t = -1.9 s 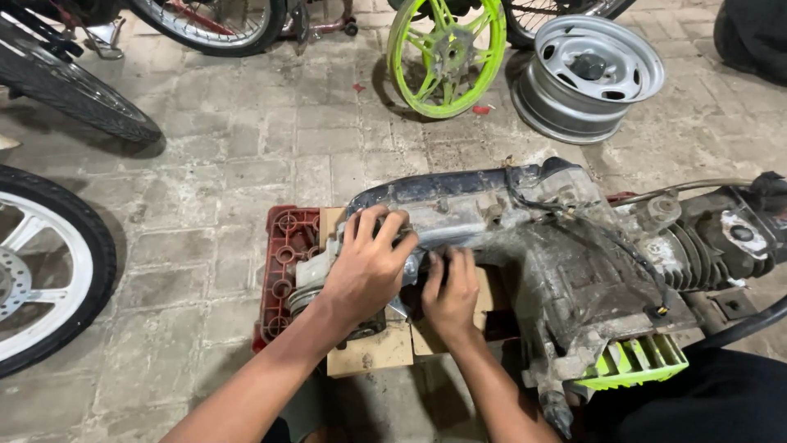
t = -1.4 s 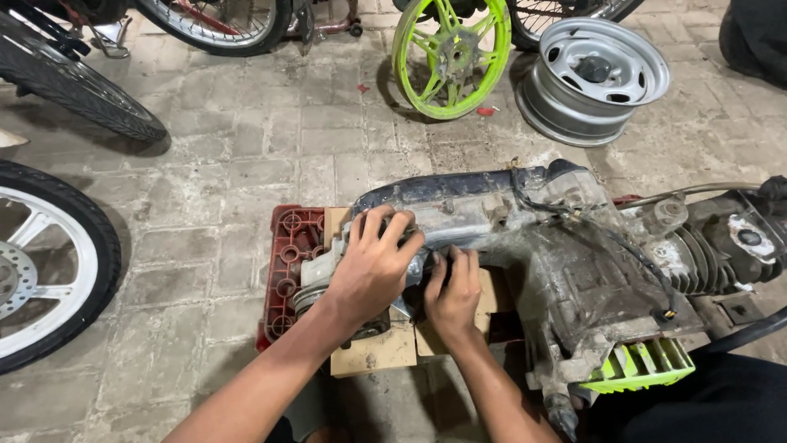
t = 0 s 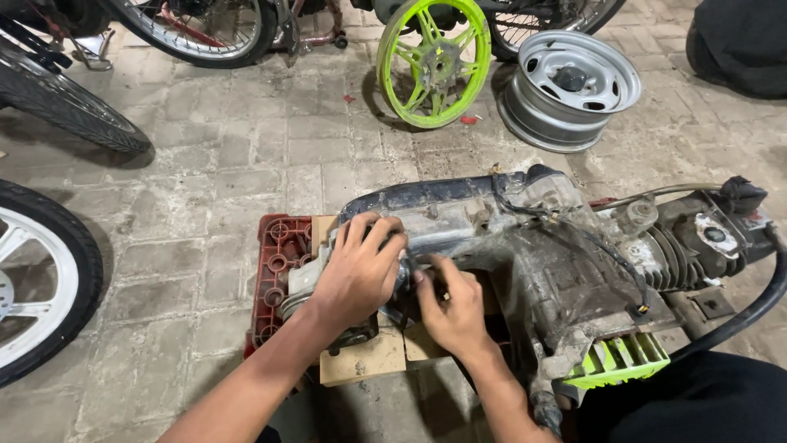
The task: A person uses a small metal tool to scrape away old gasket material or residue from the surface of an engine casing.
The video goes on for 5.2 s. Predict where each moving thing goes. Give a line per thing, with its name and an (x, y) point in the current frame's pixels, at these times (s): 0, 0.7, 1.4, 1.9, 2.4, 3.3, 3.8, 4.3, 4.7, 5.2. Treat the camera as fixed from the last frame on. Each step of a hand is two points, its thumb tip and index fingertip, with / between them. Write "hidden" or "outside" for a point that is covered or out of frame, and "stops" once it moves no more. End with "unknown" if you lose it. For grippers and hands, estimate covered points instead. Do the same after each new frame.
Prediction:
small gray scraping tool: (424, 265) (436, 241) (449, 233) (452, 235) (445, 236) (443, 233) (453, 230) (448, 235) (444, 236) (417, 244)
left hand: (396, 250)/(402, 244) (397, 255)/(397, 226) stops
right hand: (418, 271)/(416, 259) (439, 257)/(433, 240) (452, 252)/(446, 237) (443, 254)/(434, 240) (442, 249)/(434, 234) (442, 243)/(434, 235) (456, 243)/(450, 231) (437, 248)/(429, 234) (435, 250)/(426, 235) (418, 257)/(406, 251)

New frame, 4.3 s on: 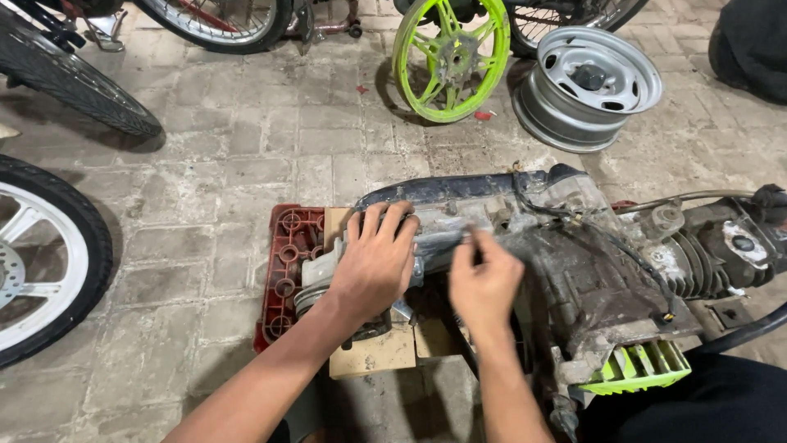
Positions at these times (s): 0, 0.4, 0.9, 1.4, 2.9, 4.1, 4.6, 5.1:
small gray scraping tool: (469, 234) (464, 235) (436, 242) (431, 247) (438, 234) (434, 233) (434, 235) (450, 232)
right hand: (456, 247)/(448, 232) (454, 249)/(445, 234) (437, 255)/(425, 248) (429, 260)/(418, 259) (440, 247)/(428, 234) (433, 246)/(421, 234) (440, 247)/(425, 234) (451, 245)/(439, 232)

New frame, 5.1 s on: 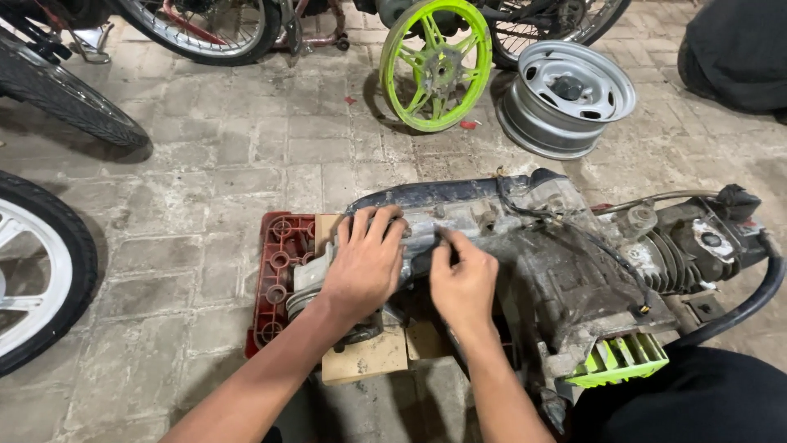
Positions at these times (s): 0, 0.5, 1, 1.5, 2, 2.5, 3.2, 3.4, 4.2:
small gray scraping tool: (439, 234) (439, 234) (427, 238) (417, 241) (418, 240) (435, 238) (416, 249) (438, 243) (441, 243)
left hand: (401, 246)/(401, 232) (402, 246)/(403, 231) (402, 248)/(405, 230) (380, 246)/(382, 217) (391, 235)/(381, 217) stops
right hand: (440, 246)/(428, 234) (447, 251)/(433, 239) (426, 252)/(411, 238) (427, 247)/(415, 238) (421, 256)/(407, 244) (441, 252)/(430, 244) (415, 263)/(405, 254) (432, 254)/(421, 244) (428, 261)/(420, 248)

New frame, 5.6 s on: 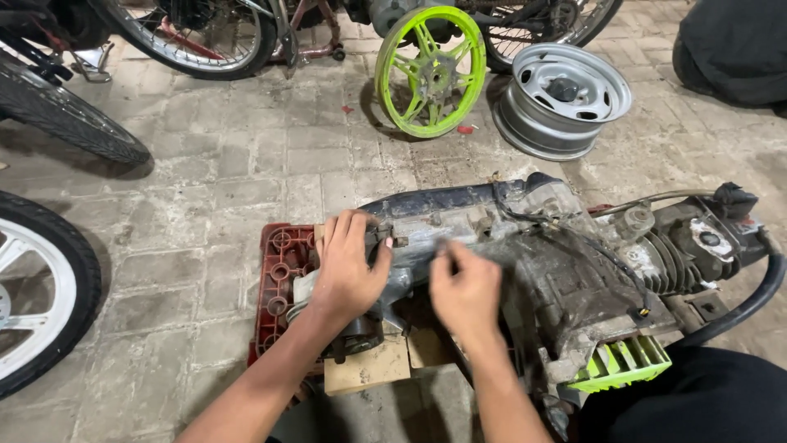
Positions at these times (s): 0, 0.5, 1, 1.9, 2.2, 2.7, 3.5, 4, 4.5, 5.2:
small gray scraping tool: (441, 247) (455, 240) (429, 246) (438, 237) (434, 236) (431, 240) (413, 244) (429, 238) (427, 238) (417, 243)
right hand: (434, 257)/(426, 260) (440, 256)/(430, 245) (427, 259)/(417, 247) (440, 250)/(430, 238) (426, 249)/(418, 239) (428, 249)/(420, 241) (414, 256)/(403, 246) (428, 252)/(416, 240) (424, 250)/(411, 240) (417, 257)/(403, 246)

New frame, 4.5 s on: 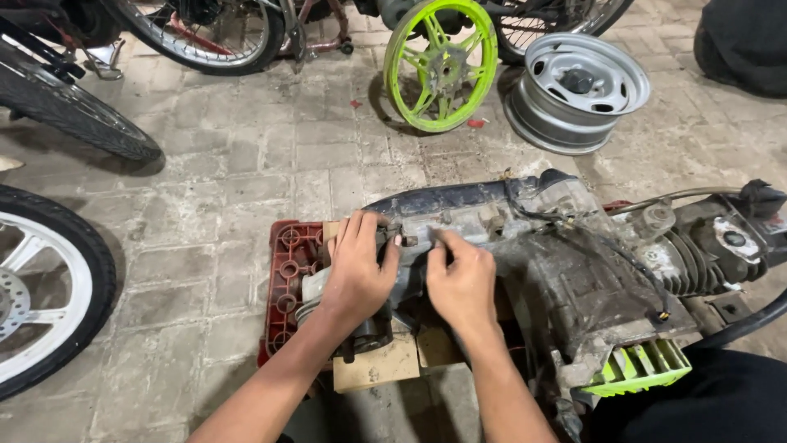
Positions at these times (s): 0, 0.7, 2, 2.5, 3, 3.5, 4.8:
small gray scraping tool: (437, 237) (426, 243) (433, 249) (427, 251) (438, 250) (428, 251) (431, 244)
right hand: (434, 251)/(420, 240) (426, 257)/(412, 246) (428, 263)/(415, 256) (433, 270)/(417, 258) (440, 265)/(426, 255) (427, 264)/(412, 252) (430, 255)/(414, 246)

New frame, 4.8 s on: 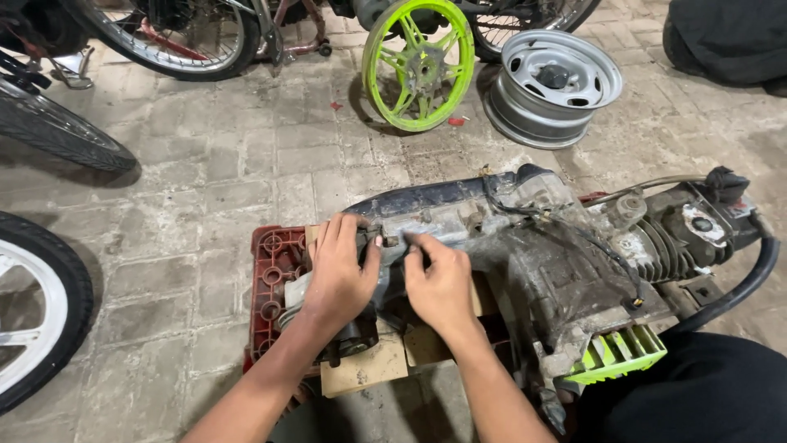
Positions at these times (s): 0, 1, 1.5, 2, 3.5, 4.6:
small gray scraping tool: (409, 242) (412, 246) (404, 252) (412, 241) (455, 244) (453, 251)
right hand: (409, 254)/(392, 245) (419, 258)/(401, 247) (415, 257)/(397, 248) (405, 253)/(392, 245) (430, 264)/(421, 252) (452, 269)/(448, 262)

